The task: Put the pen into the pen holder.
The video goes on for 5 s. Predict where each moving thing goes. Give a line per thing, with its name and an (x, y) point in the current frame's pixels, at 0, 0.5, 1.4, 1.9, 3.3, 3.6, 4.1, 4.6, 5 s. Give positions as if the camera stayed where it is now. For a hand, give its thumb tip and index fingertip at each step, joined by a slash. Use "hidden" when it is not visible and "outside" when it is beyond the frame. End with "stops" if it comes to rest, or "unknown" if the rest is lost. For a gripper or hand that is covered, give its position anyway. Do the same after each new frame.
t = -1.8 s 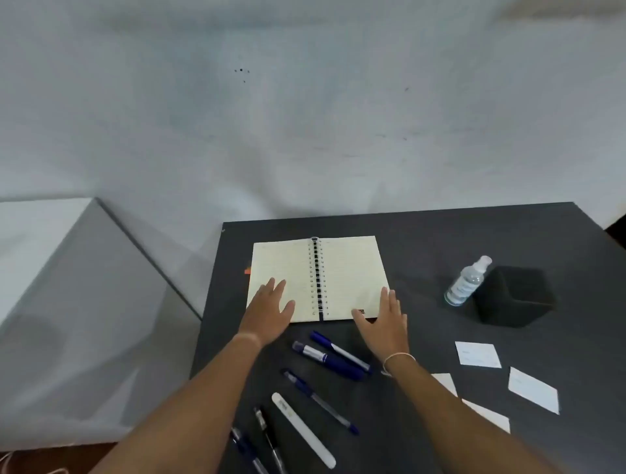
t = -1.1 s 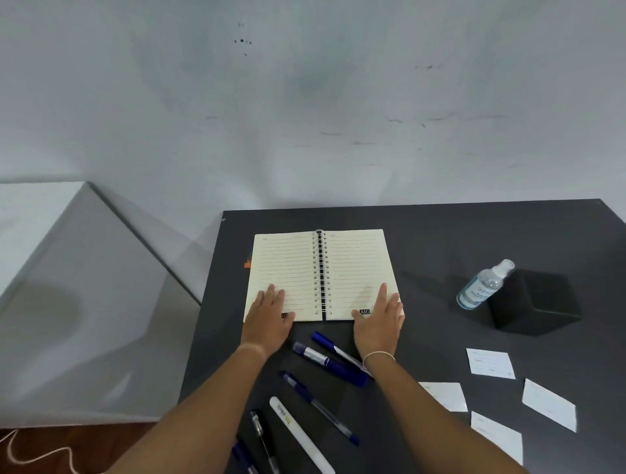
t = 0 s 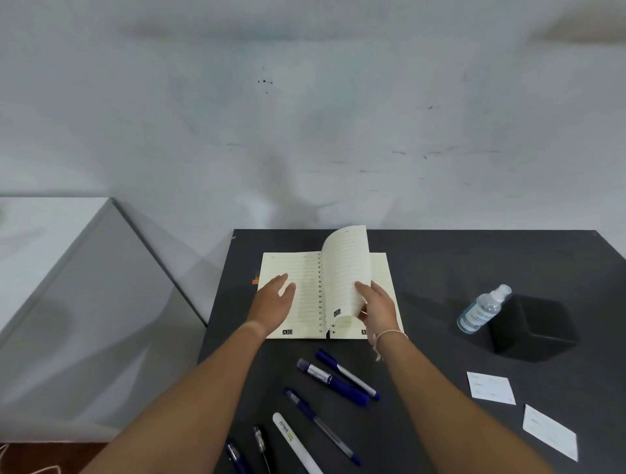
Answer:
lined notebook page: (346, 271) (303, 273) (293, 294) stops
pair of thin blue and black pens: (250, 454) (250, 454) (250, 454) (250, 454) (250, 454) outside (261, 450) (246, 384) (410, 265)
blue marker and blue-white pen pair: (340, 378) (340, 378) (340, 378) (340, 378) (340, 378) (335, 375) (327, 376) (351, 334) (542, 278)
left hand: (293, 284)/(287, 274) (286, 255)/(292, 270) (280, 318)/(275, 296) (285, 341)/(280, 327) (254, 473)/outside outside (278, 459)/(259, 464) (258, 389)/(256, 394) (430, 255)/(437, 263)
right hand: (355, 286)/(357, 280) (328, 261)/(308, 273) (334, 309)/(339, 299) (346, 339)/(353, 320) (355, 367)/(347, 363) (351, 369)/(347, 363) (334, 389)/(333, 370) (348, 356)/(348, 346) (520, 269)/(525, 273)

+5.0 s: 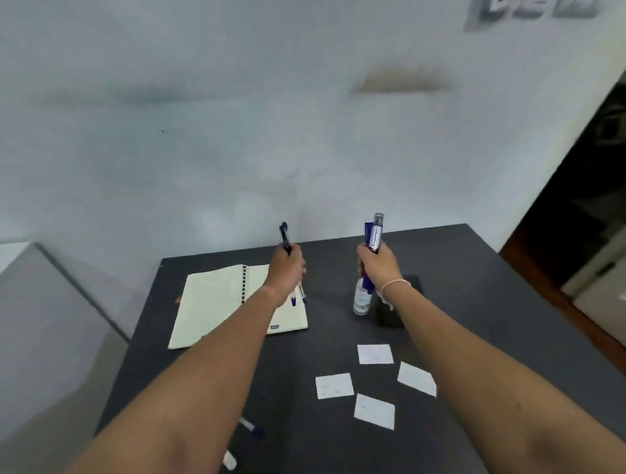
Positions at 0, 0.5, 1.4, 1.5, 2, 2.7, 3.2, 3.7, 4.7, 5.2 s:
pair of thin blue and black pens: (290, 259) (398, 251) (393, 277) (394, 275) (404, 283) stops
blue marker and blue-white pen pair: (372, 252) (451, 261) (424, 282) (422, 285) (420, 291) stops
white pen: (229, 459) (229, 459) (229, 459) (229, 459) (229, 459) (229, 459) (229, 459) (199, 426) (405, 268) (399, 286)
blue pen with clear barrel: (246, 424) (246, 424) (246, 424) (246, 424) (246, 424) (246, 424) (246, 424) (239, 373) (446, 258) (427, 273)
left hand: (295, 247)/(300, 252) (412, 239)/(419, 245) (403, 274)/(400, 270) (404, 272)/(400, 271) (405, 257)/(400, 247) (250, 297)/(248, 286) (187, 393)/(179, 397) (201, 396)/(198, 400) (400, 253)/(404, 251) (397, 273)/(400, 268)
right hand: (361, 249)/(360, 250) (436, 254)/(437, 257) (411, 276)/(415, 280) (412, 276)/(413, 276) (423, 256)/(425, 257) (291, 286)/(291, 287) (227, 384)/(232, 379) (245, 380)/(245, 375) (437, 266)/(441, 256) (422, 282)/(425, 277)

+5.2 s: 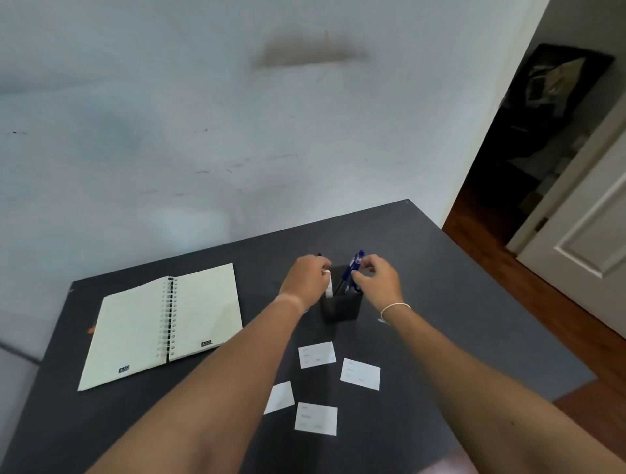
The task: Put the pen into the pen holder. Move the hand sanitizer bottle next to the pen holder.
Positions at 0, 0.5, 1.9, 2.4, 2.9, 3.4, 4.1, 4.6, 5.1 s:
pair of thin blue and black pens: (344, 277) (344, 277) (355, 236) (350, 197) (332, 201) (327, 199) stops
blue marker and blue-white pen pair: (355, 285) (355, 285) (376, 246) (371, 203) (350, 203) (343, 201) stops
white pen: (328, 282) (325, 273) (341, 237) (338, 197) (323, 203) (318, 202) stops
blue pen with clear barrel: (355, 265) (329, 283) (344, 248) (340, 207) (325, 210) (320, 208) stops
black pen holder: (341, 296) (341, 296) (358, 259) (356, 218) (338, 217) (332, 215) stops
left hand: (324, 269)/(329, 262) (322, 285)/(322, 279) (353, 264)/(349, 250) (350, 222)/(348, 219) (336, 219)/(334, 215) (329, 216)/(324, 209) (313, 209)/(299, 203) (262, 264)/(251, 257) (276, 294)/(271, 283)
right hand: (354, 273)/(355, 268) (360, 279)/(362, 272) (372, 265)/(375, 250) (367, 223)/(369, 211) (349, 218)/(349, 209) (343, 216)/(342, 207) (343, 230)/(344, 223) (307, 279)/(301, 264) (305, 282)/(304, 272)

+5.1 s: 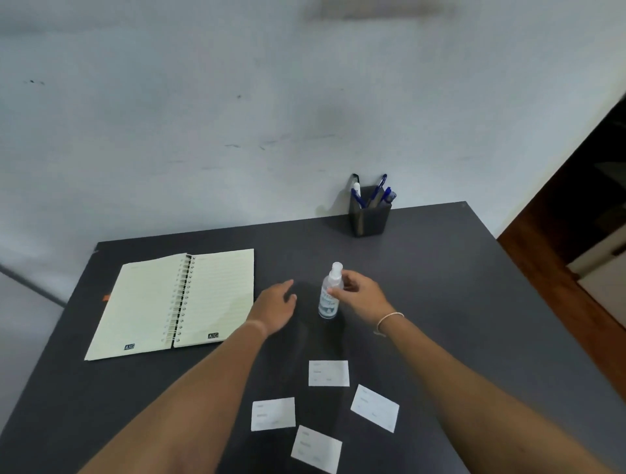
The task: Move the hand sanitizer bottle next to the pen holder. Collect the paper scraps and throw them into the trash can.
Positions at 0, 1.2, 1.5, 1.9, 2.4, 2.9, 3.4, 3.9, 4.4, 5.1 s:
hand sanitizer bottle: (331, 292) (415, 213) (406, 205) (400, 204) stops
white paper scrap: (317, 449) (317, 449) (317, 449) (317, 449) (317, 449) (317, 449) (317, 449) (317, 449) (317, 449) (319, 432)
left hand: (294, 296)/(291, 280) (388, 271)/(378, 251) (389, 270)/(379, 250) (389, 271)/(379, 251) (389, 271)/(379, 252) (387, 272)/(378, 252) (378, 282)/(368, 259) (296, 354)/(290, 322) (259, 429)/(257, 391) (263, 415)/(260, 398)
right hand: (328, 290)/(329, 278) (417, 202)/(413, 201) (406, 198)/(403, 192) (404, 200)/(398, 192) (406, 199)/(398, 191) (415, 201)/(411, 189) (421, 240)/(417, 225) (359, 334)/(361, 313) (323, 454)/(329, 423) (323, 443)/(327, 424)

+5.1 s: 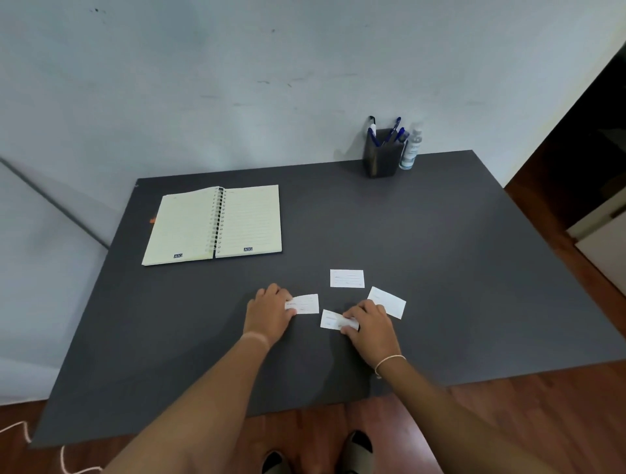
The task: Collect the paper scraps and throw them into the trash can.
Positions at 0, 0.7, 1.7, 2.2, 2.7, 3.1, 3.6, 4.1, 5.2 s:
white paper scrap: (302, 304) (296, 292) (309, 290) (321, 296) (329, 297) (330, 300) (338, 297) (339, 286) (321, 289)
white paper scrap: (338, 322) (339, 299) (314, 289) (321, 296) (328, 297) (329, 300) (337, 296) (338, 285) (320, 288)
white paper scrap: (387, 302) (387, 302) (387, 302) (385, 301) (385, 302) (385, 301) (385, 292) (347, 285) (320, 289)
left hand: (293, 305)/(290, 295) (279, 293)/(285, 284) (294, 289)/(299, 280) (304, 294)/(308, 287) (311, 295)/(317, 288) (312, 297)/(318, 290) (319, 295)/(325, 287) (322, 284)/(327, 276) (302, 289)/(307, 279)
right hand: (343, 325)/(345, 314) (343, 310)/(344, 297) (315, 297)/(321, 273) (389, 308)/(399, 291) (394, 308)/(399, 294) (395, 308)/(401, 295) (393, 304)/(395, 292) (358, 290)/(360, 278) (367, 286)/(365, 276)

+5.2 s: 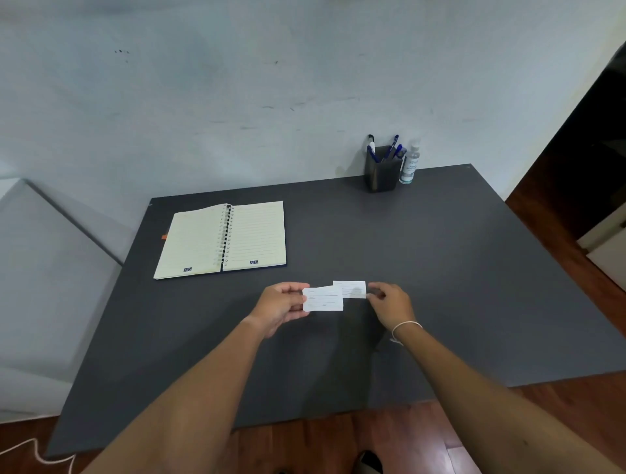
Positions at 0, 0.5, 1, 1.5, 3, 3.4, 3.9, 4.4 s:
white paper scrap: (323, 299) (306, 301) (311, 298) (322, 285) (321, 288) (331, 286) (385, 270) (457, 250)
white paper scrap: (323, 299) (306, 301) (311, 298) (322, 285) (321, 288) (331, 286) (385, 270) (457, 250)
white paper scrap: (323, 299) (307, 300) (312, 296) (323, 285) (320, 288) (332, 286) (391, 268) (462, 245)
white paper scrap: (349, 289) (350, 287) (352, 283) (338, 277) (320, 289) (332, 286) (395, 267) (468, 238)
left hand: (305, 299)/(310, 290) (289, 302)/(293, 293) (294, 300)/(297, 291) (306, 287)/(310, 277) (304, 286)/(310, 276) (315, 284)/(320, 273) (368, 268)/(373, 258) (437, 245)/(443, 237)
right hand: (369, 296)/(367, 287) (356, 292)/(364, 276) (358, 293)/(360, 290) (343, 288)/(348, 276) (339, 286)/(334, 276) (346, 282)/(341, 273) (401, 270)/(397, 262) (473, 253)/(470, 245)

